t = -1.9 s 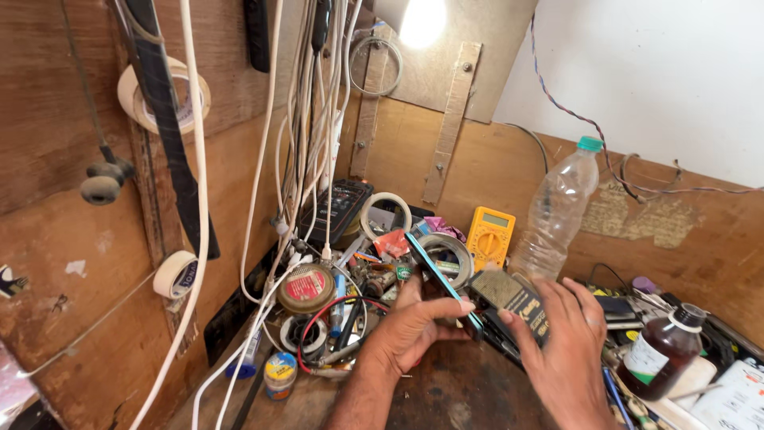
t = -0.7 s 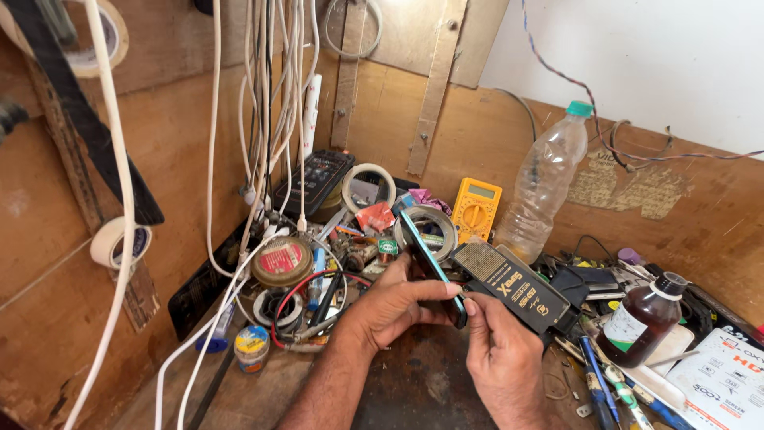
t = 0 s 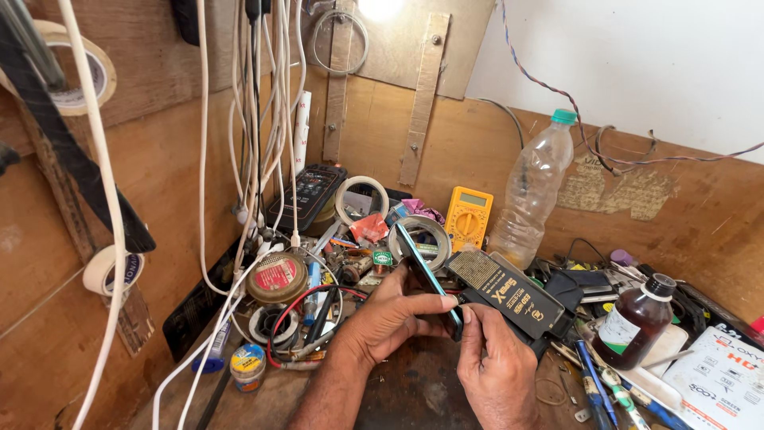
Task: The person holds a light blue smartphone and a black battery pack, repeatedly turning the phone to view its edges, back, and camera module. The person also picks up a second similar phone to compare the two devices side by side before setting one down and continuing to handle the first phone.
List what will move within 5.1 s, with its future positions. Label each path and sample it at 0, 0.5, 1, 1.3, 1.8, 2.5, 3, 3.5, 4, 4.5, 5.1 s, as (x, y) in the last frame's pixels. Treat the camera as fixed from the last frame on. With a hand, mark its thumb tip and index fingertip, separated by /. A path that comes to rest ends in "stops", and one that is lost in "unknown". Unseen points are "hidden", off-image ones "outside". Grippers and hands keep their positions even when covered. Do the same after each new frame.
light blue smartphone: (427, 279) (430, 281) (428, 281) (427, 282) (430, 281) (424, 272) (427, 274) (433, 280) (431, 273) (430, 278) (414, 287)
left hand: (446, 304)/(441, 264) (447, 303)/(442, 265) (450, 299)/(441, 261) (451, 300)/(439, 270) (453, 306)/(437, 257) (434, 286)/(432, 260) (428, 285)/(443, 267) (440, 292)/(443, 268) (457, 303)/(441, 257) (455, 305)/(440, 261) (413, 251)/(416, 254)
right hand: (468, 314)/(471, 310) (471, 312)/(473, 310) (467, 314)/(468, 311) (466, 315)/(468, 313) (471, 315)/(473, 313) (488, 310)/(484, 296) (465, 323)/(461, 306) (478, 317)/(478, 310) (467, 324)/(462, 302) (467, 326)/(457, 308) (449, 340)/(446, 315)

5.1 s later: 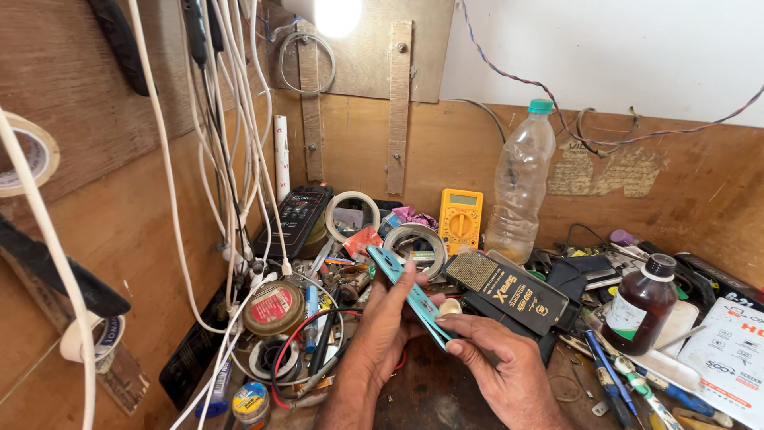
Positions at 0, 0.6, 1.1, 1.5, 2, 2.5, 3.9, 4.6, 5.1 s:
light blue smartphone: (412, 299) (407, 299) (398, 303) (392, 311) (393, 311) (396, 307) (398, 306) (394, 308) (388, 306)
left hand: (405, 264)/(411, 265) (362, 261)/(405, 271) (363, 257)/(388, 260) (374, 262)/(391, 267) (357, 258)/(387, 265) (359, 257)/(386, 264) (361, 261)/(389, 267) (322, 271)/(372, 253) (309, 277)/(370, 245)
right hand: (452, 347)/(447, 323) (451, 346)/(448, 324) (440, 359)/(435, 336) (431, 371)/(418, 341) (432, 362)/(423, 334) (437, 361)/(432, 338) (442, 355)/(440, 337) (481, 317)/(477, 311) (484, 315)/(462, 321)

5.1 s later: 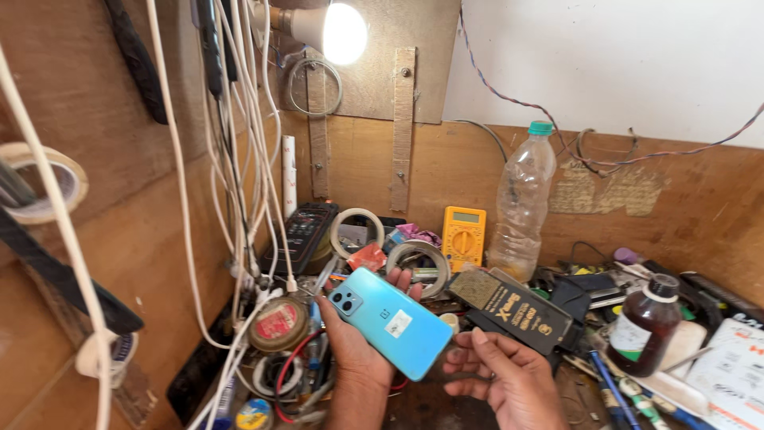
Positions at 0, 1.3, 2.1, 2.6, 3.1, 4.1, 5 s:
light blue smartphone: (389, 322) (395, 321) (400, 317) (400, 318) (408, 326) stops
left hand: (312, 294)/(372, 263) (318, 284)/(382, 257) (330, 269)/(391, 259) (346, 271)/(404, 267) (370, 277)/(418, 276) (366, 274)/(416, 273) (370, 275)/(421, 278)
right hand: (484, 333)/(463, 339) (457, 354)/(461, 342) (455, 352)/(465, 334) (455, 356)/(468, 344) (449, 356)/(473, 352) (453, 355)/(471, 346) (459, 355)/(469, 354)

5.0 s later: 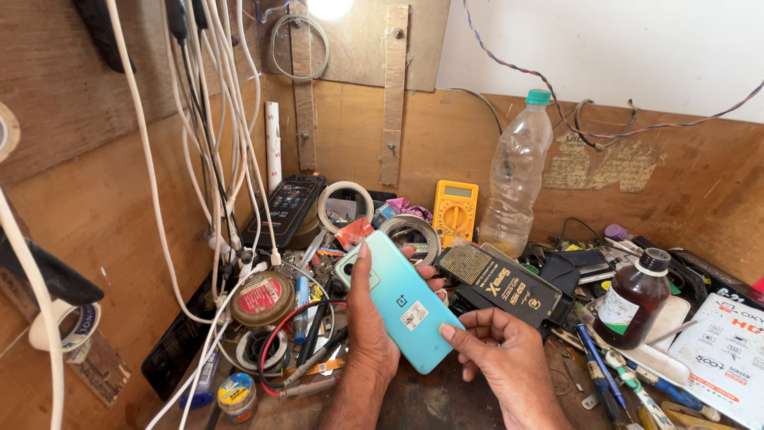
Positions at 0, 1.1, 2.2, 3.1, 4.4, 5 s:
light blue smartphone: (400, 302) (406, 312) (411, 317) (408, 318) (396, 318) (415, 293)
left hand: (358, 247)/(411, 251) (364, 247)/(375, 248) (367, 249)/(378, 248) (366, 250)/(375, 249) (320, 252)/(373, 253) (374, 245)/(401, 251)
right hand: (447, 327)/(458, 327) (438, 312)/(463, 313) (434, 323)/(457, 322) (433, 326)/(460, 315) (438, 380)/(432, 334) (458, 326)/(460, 307)

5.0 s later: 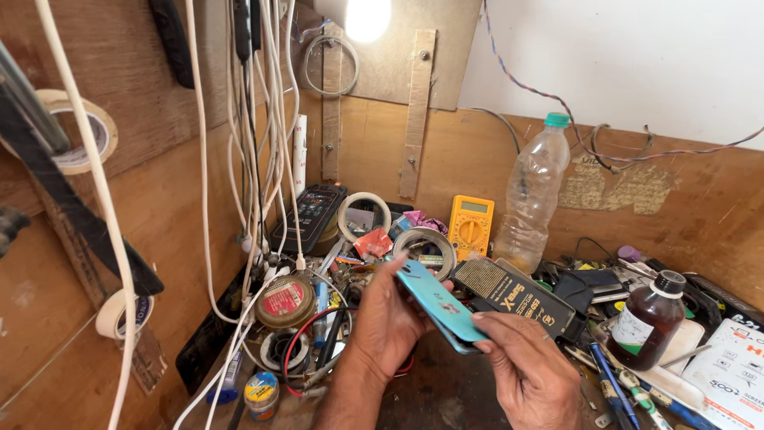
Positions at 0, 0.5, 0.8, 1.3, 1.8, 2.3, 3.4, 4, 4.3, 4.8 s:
light blue smartphone: (437, 303) (450, 289) (446, 295) (448, 301) (453, 304) stops
left hand: (397, 255)/(422, 262) (454, 295)/(450, 266) (456, 301)/(448, 265) (462, 311)/(452, 268) (471, 319)/(458, 269) (469, 320)/(450, 266) (468, 324)/(458, 270) (469, 325)/(461, 272) (469, 321)/(461, 276) (462, 310)/(445, 263)
right hand: (479, 337)/(482, 318) (498, 331)/(495, 314) (489, 337)/(488, 305) (485, 339)/(481, 300) (485, 339)/(480, 304) (485, 337)/(480, 316) (492, 332)/(488, 312) (497, 331)/(491, 315) (497, 331)/(490, 312) (485, 334)/(485, 311)

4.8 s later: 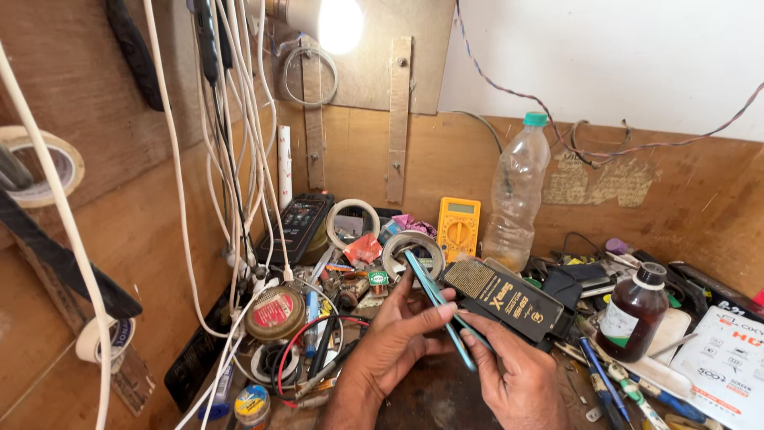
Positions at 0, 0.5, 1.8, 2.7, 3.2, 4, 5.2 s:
left hand: (445, 312)/(430, 266) (449, 316)/(427, 266) (450, 323)/(434, 265) (448, 319)/(432, 260) (441, 306)/(417, 257) (432, 299)/(423, 260) (449, 294)/(436, 274)
right hand: (469, 335)/(468, 312) (466, 329)/(464, 307) (476, 327)/(471, 311) (476, 322)/(476, 304) (466, 329)/(472, 309) (472, 329)/(476, 318) (476, 346)/(477, 312)

